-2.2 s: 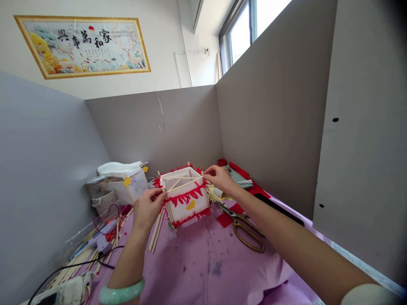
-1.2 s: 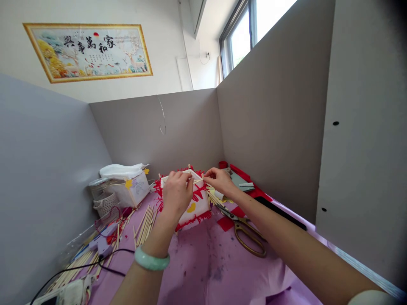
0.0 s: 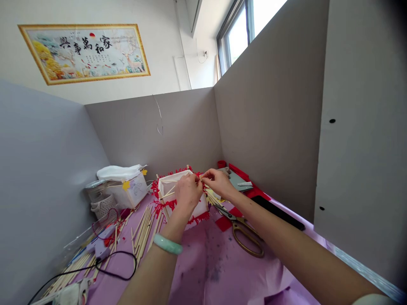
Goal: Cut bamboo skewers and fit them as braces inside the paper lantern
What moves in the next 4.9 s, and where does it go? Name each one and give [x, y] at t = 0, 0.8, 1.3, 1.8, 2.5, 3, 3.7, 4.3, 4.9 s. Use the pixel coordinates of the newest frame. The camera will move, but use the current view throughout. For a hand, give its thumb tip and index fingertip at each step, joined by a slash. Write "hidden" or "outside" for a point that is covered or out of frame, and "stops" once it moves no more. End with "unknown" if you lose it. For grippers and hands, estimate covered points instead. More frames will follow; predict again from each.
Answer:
bamboo skewer: [174, 192] [190, 210] [189, 230] [185, 242] [192, 241] [177, 241] [150, 252] [147, 258] [147, 256]
gold-handled scissors: [236, 225] [240, 225] [242, 260] [218, 282] [217, 278] [212, 261] [214, 239] [215, 241] [215, 242]
left hand: [198, 180]/[199, 182] [191, 212]/[191, 215] [188, 233]/[188, 237] [187, 241]/[185, 245] [190, 249]/[191, 251] [186, 232]/[187, 237] [189, 220]/[190, 224] [188, 215]/[190, 224] [189, 213]/[192, 220]
right hand: [203, 178]/[203, 179] [244, 228]/[245, 225] [249, 288]/[236, 248] outside/[212, 263] outside/[210, 261] [200, 279]/[203, 263] [205, 245]/[209, 247] stops

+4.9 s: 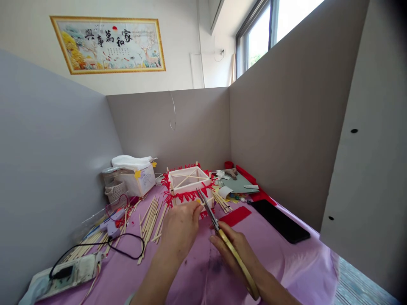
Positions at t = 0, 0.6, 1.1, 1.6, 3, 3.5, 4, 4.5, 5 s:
bamboo skewer: [158, 236] [158, 239] [152, 238] [157, 234] [156, 239] [152, 241] [158, 235] stops
left hand: [198, 204]/[200, 212] [196, 206]/[199, 213] [196, 205]/[198, 217] [196, 204]/[198, 210] [197, 207]/[197, 213] [198, 207]/[197, 222] [198, 206]/[199, 209] [200, 206]/[197, 223] [200, 205]/[197, 221]

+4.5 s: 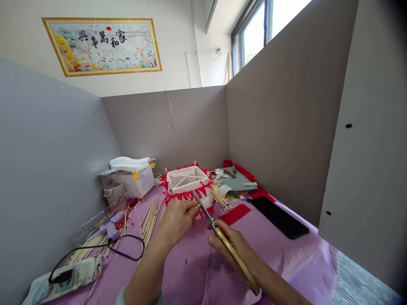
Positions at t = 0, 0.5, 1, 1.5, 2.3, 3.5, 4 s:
bamboo skewer: [157, 238] [157, 239] [156, 239] [178, 228] [209, 211] [203, 236] [207, 243]
gold-handled scissors: [219, 232] [218, 231] [218, 230] [217, 232] [237, 239] [244, 215] [244, 215]
left hand: [199, 206]/[196, 223] [199, 205]/[196, 221] [196, 206]/[199, 212] [197, 206]/[196, 223] [206, 211]/[209, 218] [204, 238]/[205, 243] [202, 246]/[205, 256]
right hand: [208, 239]/[211, 234] [207, 236]/[210, 233] [207, 237]/[209, 233] [207, 240]/[209, 235] [228, 251]/[227, 238] [215, 232]/[212, 230] [213, 241]/[221, 245]

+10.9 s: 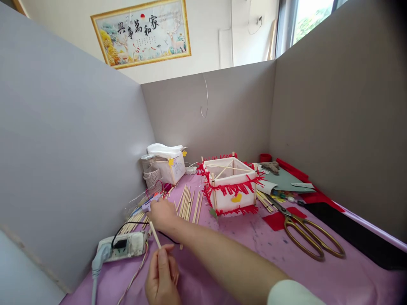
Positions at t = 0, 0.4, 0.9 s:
bamboo skewer: [157, 241] [162, 252] [159, 238]
lavender hot glue gun: [151, 202] [149, 191] [204, 203]
left hand: [164, 250]/[171, 247] [166, 259]/[174, 256] [176, 240]/[169, 230]
right hand: [149, 215]/[152, 210] [150, 199]/[155, 194] [220, 214]/[208, 206]

